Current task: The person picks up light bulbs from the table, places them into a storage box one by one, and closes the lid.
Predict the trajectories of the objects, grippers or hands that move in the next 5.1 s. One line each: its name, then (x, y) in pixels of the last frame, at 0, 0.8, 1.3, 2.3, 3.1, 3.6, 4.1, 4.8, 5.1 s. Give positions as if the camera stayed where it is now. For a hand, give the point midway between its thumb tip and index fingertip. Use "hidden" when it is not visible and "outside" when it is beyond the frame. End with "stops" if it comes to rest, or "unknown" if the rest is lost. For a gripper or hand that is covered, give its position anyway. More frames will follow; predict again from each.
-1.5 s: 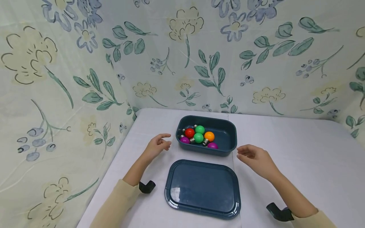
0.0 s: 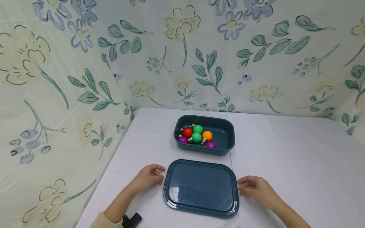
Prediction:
dark blue box lid: (201, 188) (201, 188) (201, 187) (204, 174) (204, 165) (203, 169) (203, 171) (204, 165) (204, 160)
left hand: (166, 175) (169, 178) (168, 176) (168, 164) (166, 160) (166, 164) (167, 166) (170, 161) (170, 155)
right hand: (242, 187) (241, 188) (241, 188) (246, 175) (250, 172) (248, 172) (248, 175) (248, 172) (248, 168)

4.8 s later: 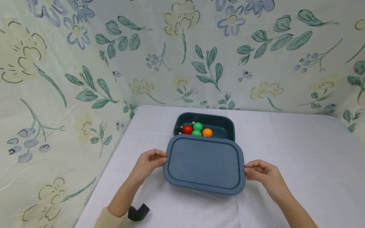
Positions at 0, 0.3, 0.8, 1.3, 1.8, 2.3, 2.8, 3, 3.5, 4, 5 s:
dark blue box lid: (204, 163) (204, 158) (204, 150) (204, 144) (203, 139) (202, 133) (203, 128) stops
left hand: (169, 159) (170, 153) (172, 144) (174, 138) (174, 132) (175, 127) (177, 122) stops
right hand: (248, 170) (248, 166) (245, 158) (243, 152) (241, 144) (238, 138) (239, 132) stops

